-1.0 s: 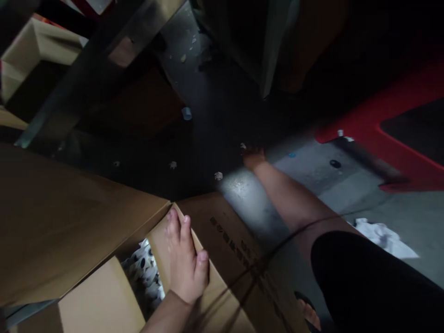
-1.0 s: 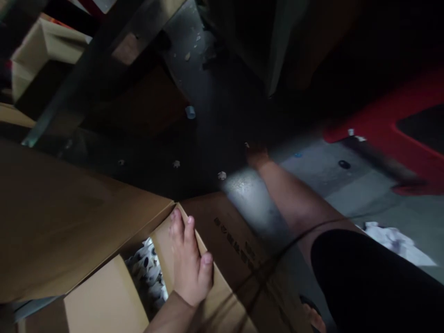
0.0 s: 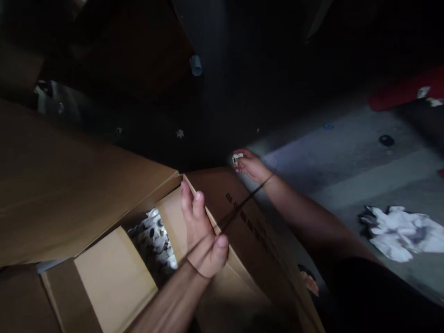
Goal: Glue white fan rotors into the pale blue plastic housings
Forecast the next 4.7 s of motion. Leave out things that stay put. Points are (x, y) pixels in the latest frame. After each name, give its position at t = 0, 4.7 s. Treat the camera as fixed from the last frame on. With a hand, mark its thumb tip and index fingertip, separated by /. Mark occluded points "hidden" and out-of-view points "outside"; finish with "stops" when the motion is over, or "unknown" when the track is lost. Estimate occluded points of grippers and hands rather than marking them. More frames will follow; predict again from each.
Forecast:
large cardboard box of rotors: (156, 254) (118, 327)

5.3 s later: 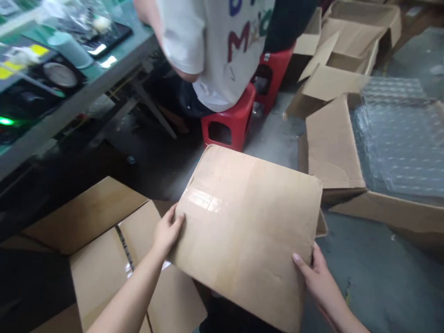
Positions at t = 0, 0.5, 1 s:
large cardboard box of rotors: (125, 264) (125, 264) (137, 273)
smaller taped cardboard box: (246, 231) (205, 183) (198, 175)
left hand: (181, 212)/(180, 204) (176, 187)/(175, 183) (137, 282)/(123, 283)

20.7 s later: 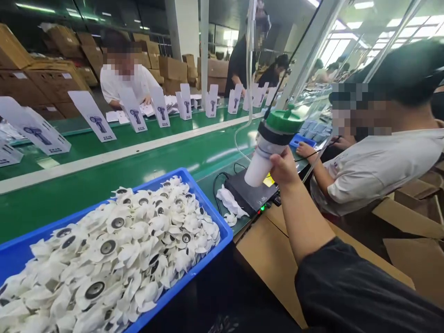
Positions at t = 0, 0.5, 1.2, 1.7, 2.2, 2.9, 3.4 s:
pale blue plastic housing: hidden (216, 282) (235, 291) (235, 283) outside outside outside
white glue dispenser with green cap: (271, 146) (282, 150) (250, 183) (250, 172) (260, 170) stops
white fan rotor: hidden hidden hidden hidden hidden (152, 262) outside
right hand: (276, 155)/(258, 145) (317, 158)/(258, 146) unknown

